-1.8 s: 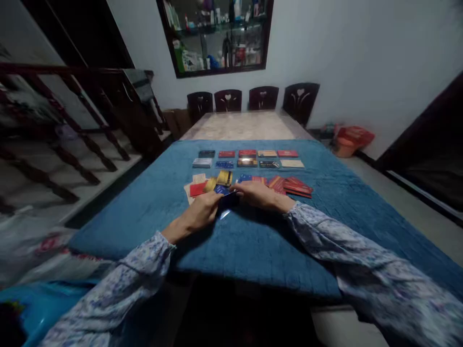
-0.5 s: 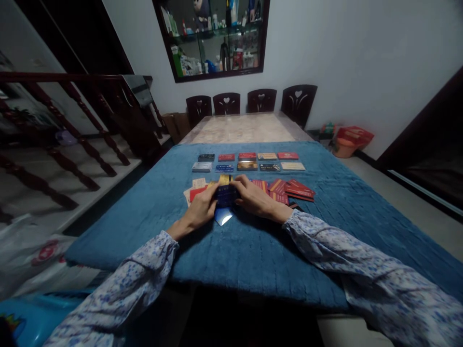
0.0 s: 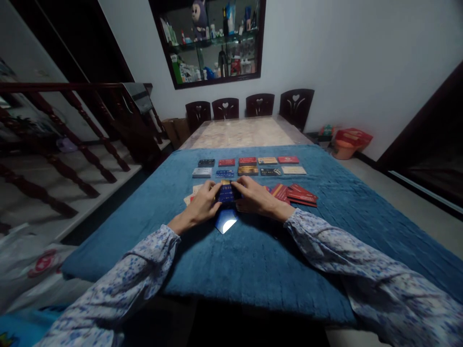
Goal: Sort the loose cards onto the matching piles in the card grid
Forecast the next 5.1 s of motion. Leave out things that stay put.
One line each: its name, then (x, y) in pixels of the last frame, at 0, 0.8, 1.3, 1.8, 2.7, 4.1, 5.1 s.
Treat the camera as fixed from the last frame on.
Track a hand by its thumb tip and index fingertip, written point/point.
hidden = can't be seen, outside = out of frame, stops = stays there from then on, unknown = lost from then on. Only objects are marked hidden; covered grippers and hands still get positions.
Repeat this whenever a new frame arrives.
blue card with white print: (227, 193) (224, 176) stops
left hand: (219, 202)/(225, 184) (215, 185)/(221, 177) (214, 180)/(221, 176) (214, 179)/(220, 177) (215, 179)/(220, 178) (214, 195)/(221, 191) (223, 226)/(225, 214)
right hand: (238, 200)/(228, 187) (232, 183)/(230, 179) (232, 179)/(231, 175) (232, 179)/(231, 175) (234, 177)/(229, 174) (235, 183)/(230, 181) (241, 218)/(228, 211)

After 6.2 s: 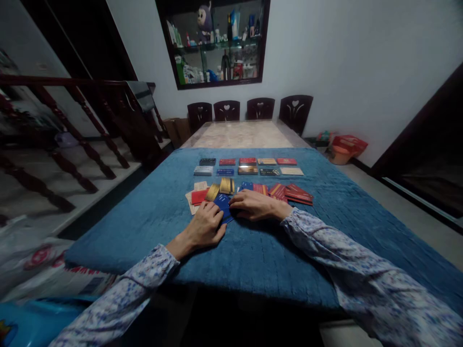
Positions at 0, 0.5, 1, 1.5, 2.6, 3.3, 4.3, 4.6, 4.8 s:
blue card with white print: (224, 206) (224, 204) (223, 200) (223, 199) (220, 200) (222, 192) (222, 176) (223, 174) (223, 173)
left hand: (225, 224)/(223, 219) (223, 220)/(222, 222) (215, 209)/(221, 208) (211, 205)/(221, 193) (215, 209)/(218, 189) (213, 201)/(218, 186) (215, 184)/(219, 175) (214, 180)/(220, 173) (215, 178)/(220, 172)
right hand: (238, 216)/(229, 213) (237, 212)/(233, 214) (234, 203)/(230, 205) (233, 198)/(224, 194) (233, 206)/(220, 193) (233, 200)/(222, 188) (232, 184)/(226, 177) (232, 179)/(229, 174) (232, 178)/(229, 173)

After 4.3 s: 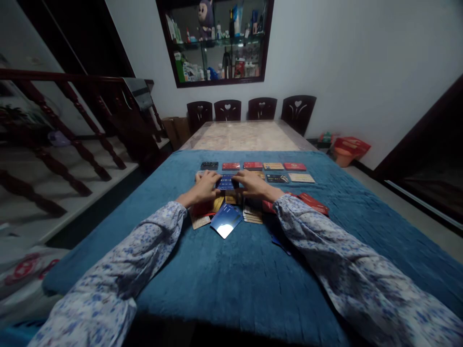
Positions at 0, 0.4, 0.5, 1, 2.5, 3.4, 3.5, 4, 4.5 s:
left hand: (218, 191)/(223, 180) (217, 186)/(223, 178) (217, 184)/(223, 178) (217, 182)/(224, 180) (219, 183)/(224, 183) (224, 198)/(233, 199) (224, 200)/(233, 203) (223, 203)/(232, 205) (228, 199)/(226, 204)
right hand: (236, 191)/(230, 183) (237, 186)/(233, 180) (236, 184)/(233, 179) (237, 184)/(234, 179) (238, 182)/(233, 179) (238, 186)/(230, 187) (238, 190)/(229, 190) (243, 193)/(231, 194) (241, 194)/(236, 195)

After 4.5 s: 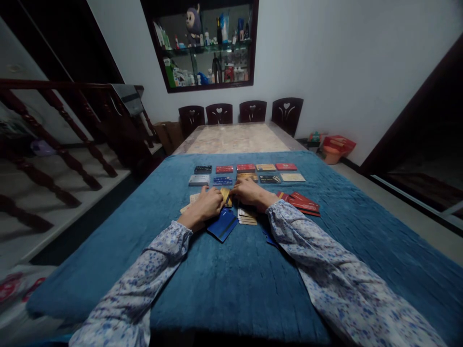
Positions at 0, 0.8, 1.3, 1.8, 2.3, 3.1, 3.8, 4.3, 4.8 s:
left hand: (223, 202)/(221, 207) (225, 201)/(225, 201) (224, 203)/(222, 205) (221, 206)/(221, 210) (217, 198)/(222, 201) (212, 193)/(222, 184) (213, 195)/(222, 185) (214, 194)/(223, 181) (218, 194)/(224, 182)
right hand: (236, 197)/(231, 198) (235, 198)/(228, 198) (234, 200)/(226, 199) (232, 200)/(226, 200) (230, 193)/(227, 195) (234, 188)/(227, 184) (233, 193)/(223, 184) (233, 194)/(222, 182) (236, 191)/(228, 183)

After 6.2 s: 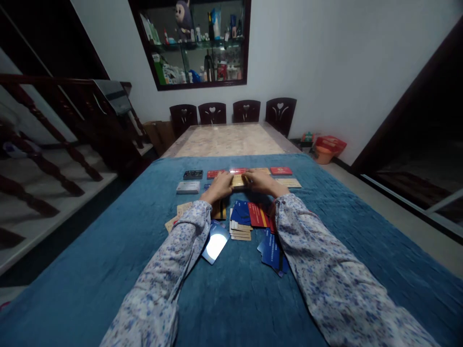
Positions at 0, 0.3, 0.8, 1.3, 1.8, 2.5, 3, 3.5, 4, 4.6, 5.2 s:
left hand: (230, 187)/(234, 182) (231, 188)/(236, 182) (231, 189)/(234, 185) (231, 189)/(234, 187) (230, 189)/(234, 187) (228, 187)/(233, 185) (220, 191)/(224, 193) (213, 207)/(216, 211) (207, 222)/(213, 224) (211, 240)/(213, 237) (212, 247)/(209, 239)
right hand: (251, 184)/(243, 181) (251, 184)/(244, 182) (251, 185)/(243, 184) (250, 186)/(242, 185) (249, 184)/(242, 184) (246, 183)/(245, 181) (246, 181)/(240, 183) (233, 191)/(228, 194) (229, 213)/(224, 216) (229, 235)/(210, 231) (223, 235)/(215, 228)

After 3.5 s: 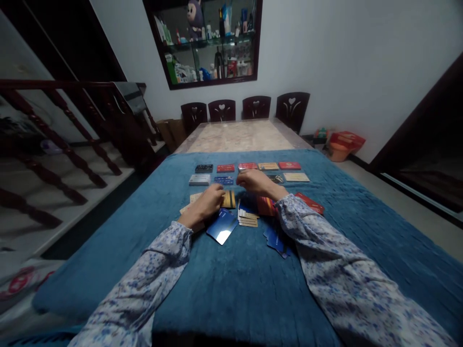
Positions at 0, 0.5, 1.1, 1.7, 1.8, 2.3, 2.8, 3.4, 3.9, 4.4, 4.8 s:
blue card with white print: (222, 226) (222, 226) (222, 226) (222, 220) (221, 219) (220, 213) (221, 210) (221, 206) (221, 204) stops
left hand: (222, 198)/(225, 201) (217, 210)/(222, 212) (220, 225)/(222, 223) (221, 231)/(219, 225) (220, 230)/(219, 223) (217, 226)/(221, 220) (215, 218)/(220, 219) (207, 209)/(219, 199) (208, 208)/(218, 199) (207, 208)/(217, 196) (209, 206)/(218, 193)
right hand: (242, 183)/(236, 186) (238, 203)/(232, 206) (237, 222)/(220, 218) (231, 222)/(224, 216) (230, 221)/(224, 215) (228, 217)/(226, 213) (228, 213)/(229, 215) (234, 203)/(225, 199) (235, 203)/(223, 195) (235, 205)/(222, 194) (234, 205)/(220, 192)

